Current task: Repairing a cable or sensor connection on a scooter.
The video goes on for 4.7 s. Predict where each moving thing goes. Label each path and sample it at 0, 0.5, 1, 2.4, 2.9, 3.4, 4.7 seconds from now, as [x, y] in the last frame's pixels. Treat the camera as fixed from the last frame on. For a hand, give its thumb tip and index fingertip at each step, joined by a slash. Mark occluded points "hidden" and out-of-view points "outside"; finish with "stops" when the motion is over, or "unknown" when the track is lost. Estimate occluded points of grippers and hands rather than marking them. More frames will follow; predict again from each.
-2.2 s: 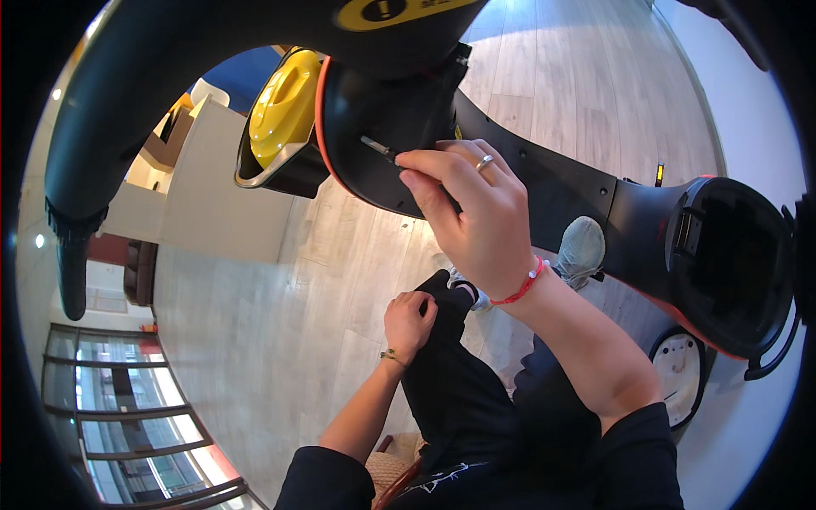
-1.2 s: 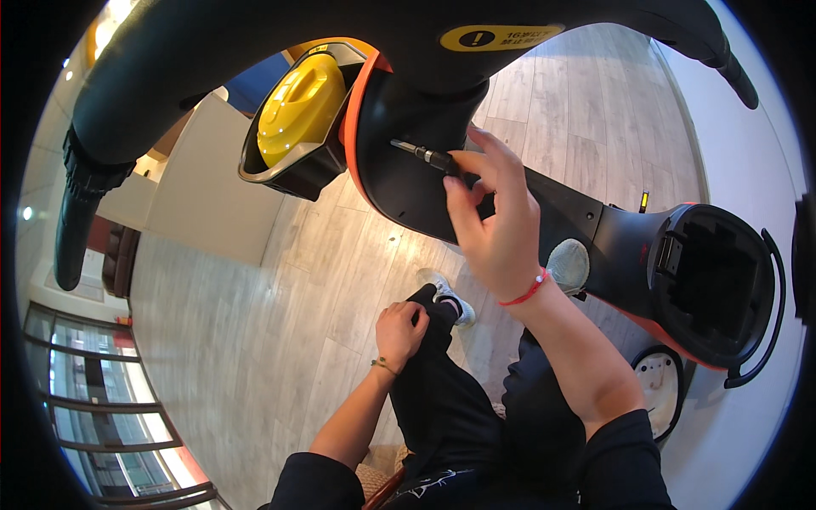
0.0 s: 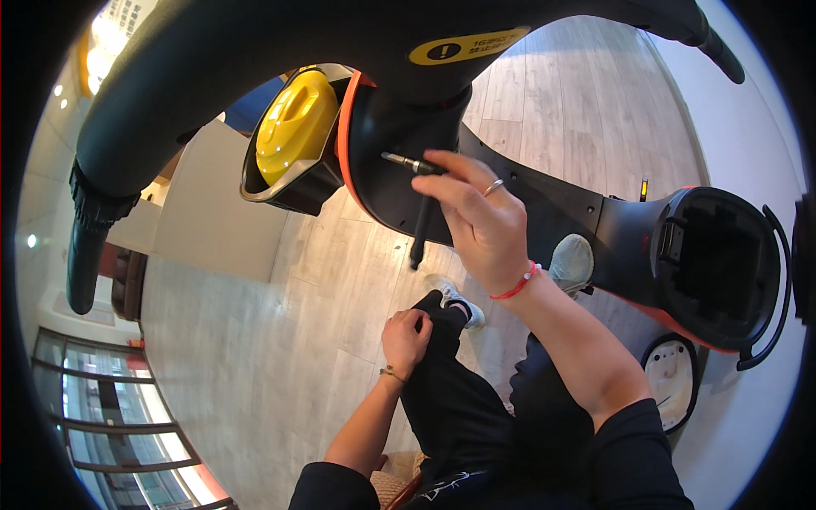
black ratchet wrench with screwdriver bit: [425, 207] [421, 169] [418, 164] [410, 177] [421, 200] [411, 194] [438, 154]
right hand: [440, 192]/[428, 183] [437, 196]/[430, 177] [435, 183]/[432, 153] [415, 200]/[430, 161] [434, 203]/[423, 161] [428, 197]/[415, 183] [416, 197]/[447, 154]

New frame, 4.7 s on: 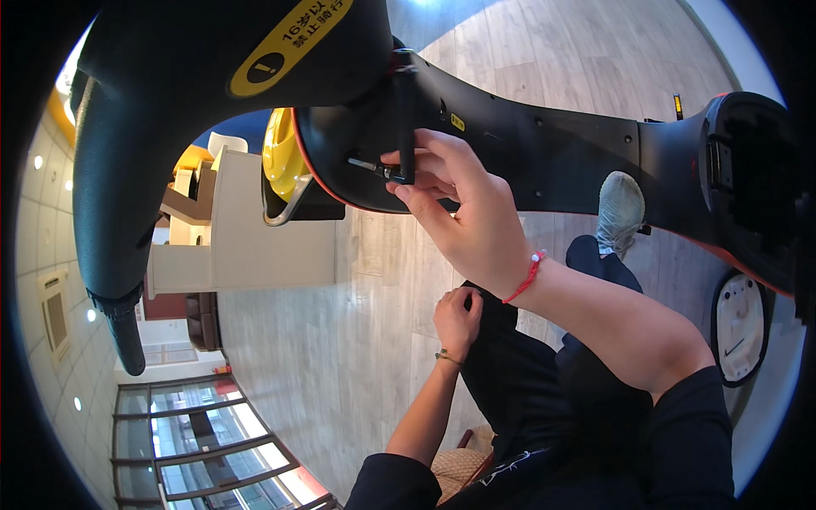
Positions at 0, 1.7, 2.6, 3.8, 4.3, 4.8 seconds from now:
black ratchet wrench with screwdriver bit: [407, 138] [412, 124] [410, 125] [376, 167] [405, 133] [368, 187]
left hand: [476, 293]/[473, 295] [468, 311]/[469, 302] outside [521, 280]/[516, 273] [514, 291]/[508, 282] [513, 288]/[508, 284]
right hand: [401, 188]/[414, 134] [403, 183]/[396, 157] [417, 172]/[423, 130] [427, 172]/[406, 159] [409, 190]/[413, 173] [407, 188]/[391, 154]

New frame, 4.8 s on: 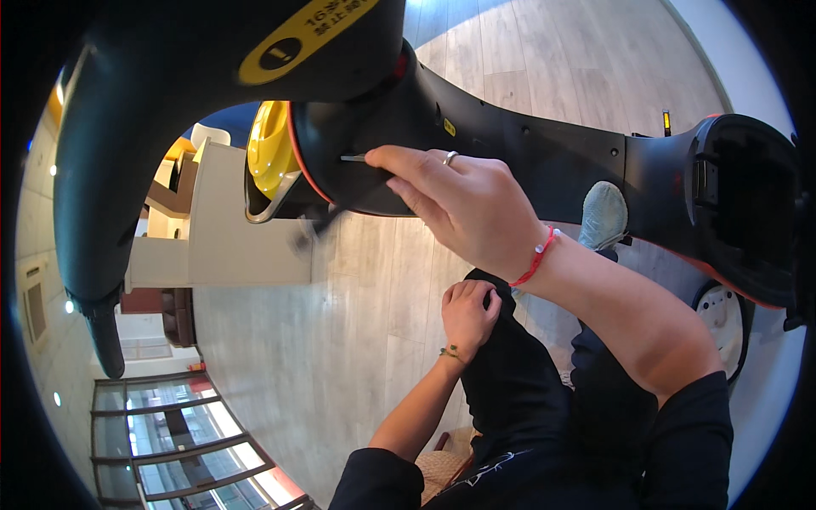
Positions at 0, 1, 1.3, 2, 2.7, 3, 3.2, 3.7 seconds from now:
black ratchet wrench with screwdriver bit: [360, 189] [385, 148] [388, 155] [410, 129] [400, 141] [348, 186] [386, 202] [384, 166]
right hand: [398, 191]/[385, 156] [408, 167]/[407, 151] [392, 172]/[399, 146] [388, 191]/[400, 172] [394, 203]/[417, 130] [384, 206]/[380, 171] [389, 202]/[374, 178] [416, 173]/[397, 157]

